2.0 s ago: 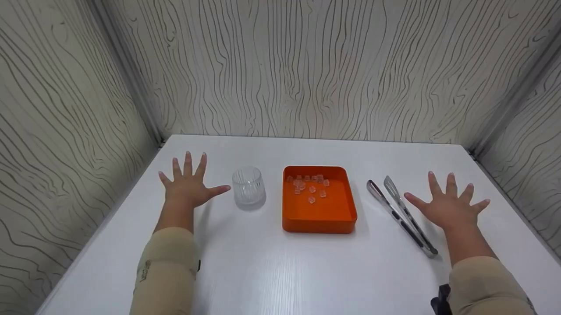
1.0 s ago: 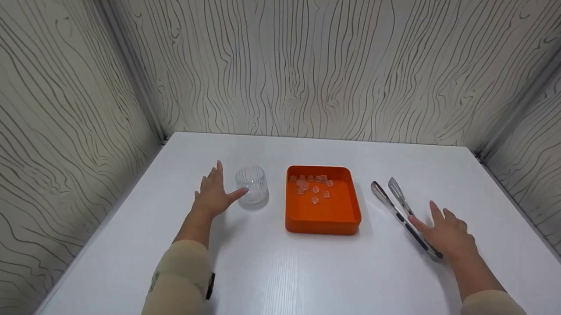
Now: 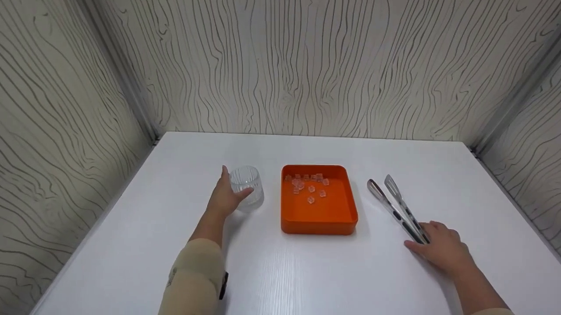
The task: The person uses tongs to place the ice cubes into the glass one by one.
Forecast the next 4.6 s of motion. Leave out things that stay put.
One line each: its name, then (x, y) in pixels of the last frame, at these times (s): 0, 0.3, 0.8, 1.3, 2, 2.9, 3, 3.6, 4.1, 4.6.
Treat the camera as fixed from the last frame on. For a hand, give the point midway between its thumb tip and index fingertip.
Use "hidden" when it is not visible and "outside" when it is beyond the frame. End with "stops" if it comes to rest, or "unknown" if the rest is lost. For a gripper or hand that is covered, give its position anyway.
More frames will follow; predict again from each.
clear ribbed glass: (247, 186) (247, 185) (249, 186) (250, 188) (247, 192) (241, 197) (241, 196) (257, 189) (288, 211) (307, 232)
metal tongs: (402, 214) (402, 214) (403, 212) (407, 208) (405, 206) (410, 203) (411, 202) (407, 188) (398, 185) (382, 184)
right hand: (418, 240) (419, 243) (426, 245) (434, 242) (425, 234) (433, 231) (433, 230) (430, 216) (420, 213) (408, 213)

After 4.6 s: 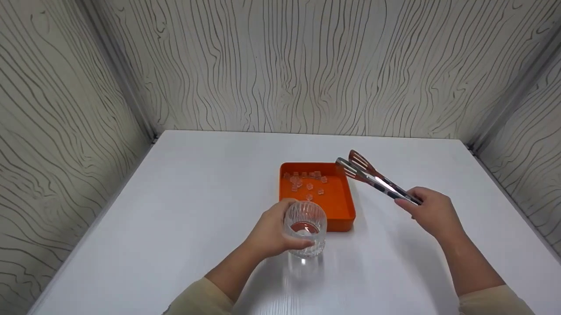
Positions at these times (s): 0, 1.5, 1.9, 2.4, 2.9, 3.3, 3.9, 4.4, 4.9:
clear ribbed glass: (305, 228) (313, 241) (312, 240) (309, 238) (309, 238) (309, 237) (310, 239) (311, 237) (309, 234)
metal tongs: (380, 181) (352, 194) stops
left hand: (316, 230) (323, 243) (320, 240) (318, 241) stops
right hand: (405, 209) (378, 218) (375, 218) (375, 218) (375, 217) (372, 217) (368, 218) (369, 218) (373, 217)

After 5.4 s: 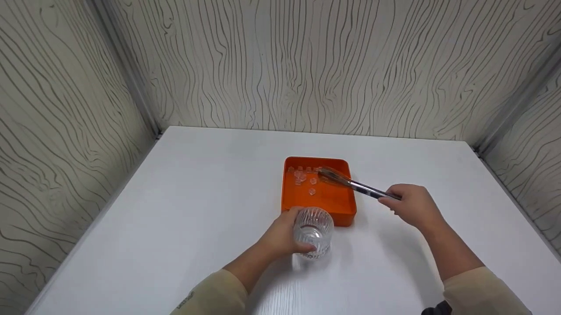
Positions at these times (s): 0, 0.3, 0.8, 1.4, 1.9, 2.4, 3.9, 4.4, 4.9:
metal tongs: (361, 187) (365, 189) (368, 201) (365, 213) (365, 216) (364, 217) (360, 193) (353, 194) (346, 196)
clear ice cube: (325, 175) (325, 177) (322, 191) (320, 207) (320, 212) hidden hidden hidden hidden
right hand: (388, 210) (394, 210) (401, 218) (399, 229) (398, 232) (397, 233) (386, 214) (379, 215) (369, 217)

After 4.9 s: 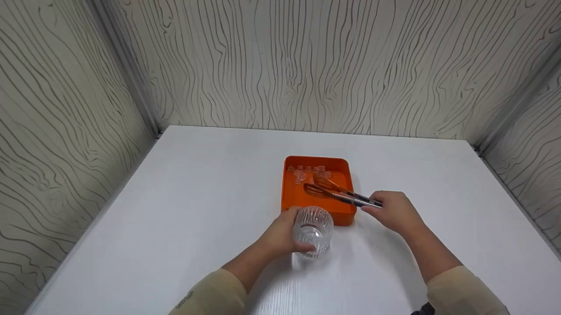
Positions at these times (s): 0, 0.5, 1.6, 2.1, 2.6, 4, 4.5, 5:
metal tongs: (346, 195) (341, 198) (346, 197) (355, 188) (363, 191) (364, 216) (364, 214) (363, 198)
clear ice cube: hidden hidden (311, 187) (316, 178) (318, 180) (318, 214) hidden hidden
right hand: (369, 216) (364, 217) (369, 216) (383, 209) (394, 210) (398, 231) (398, 230) (393, 218)

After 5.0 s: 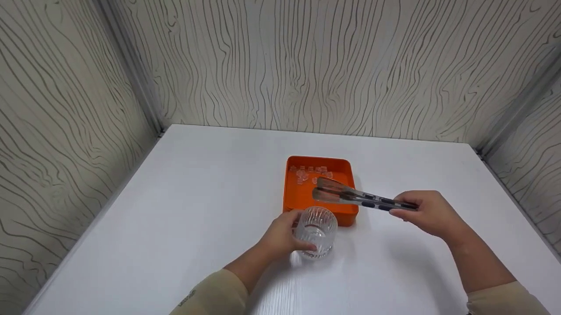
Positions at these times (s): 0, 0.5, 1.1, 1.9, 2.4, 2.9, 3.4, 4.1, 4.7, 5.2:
metal tongs: (366, 199) (359, 191) (351, 185) (342, 189) (342, 190) (343, 191) (350, 186) (362, 185) (364, 198) (364, 209)
clear ice cube: (315, 180) (315, 180) (315, 180) hidden hidden (317, 180) (320, 174) (323, 172) (320, 190) (317, 205)
right hand: (396, 220) (386, 213) (375, 209) (364, 211) (363, 211) (365, 213) (375, 209) (391, 209) (394, 217) (397, 226)

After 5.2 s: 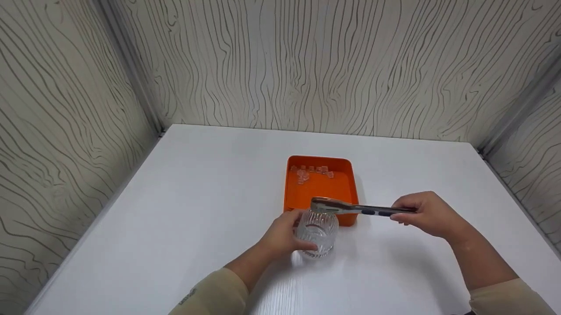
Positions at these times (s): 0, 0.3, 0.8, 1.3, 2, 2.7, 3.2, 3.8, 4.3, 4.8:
metal tongs: (365, 209) (364, 212) (365, 212) (365, 210) (361, 200) (350, 183) (338, 181) (331, 182) stops
right hand: (398, 226) (397, 229) (396, 229) (398, 228) (392, 220) (375, 207) (360, 204) (351, 204) stops

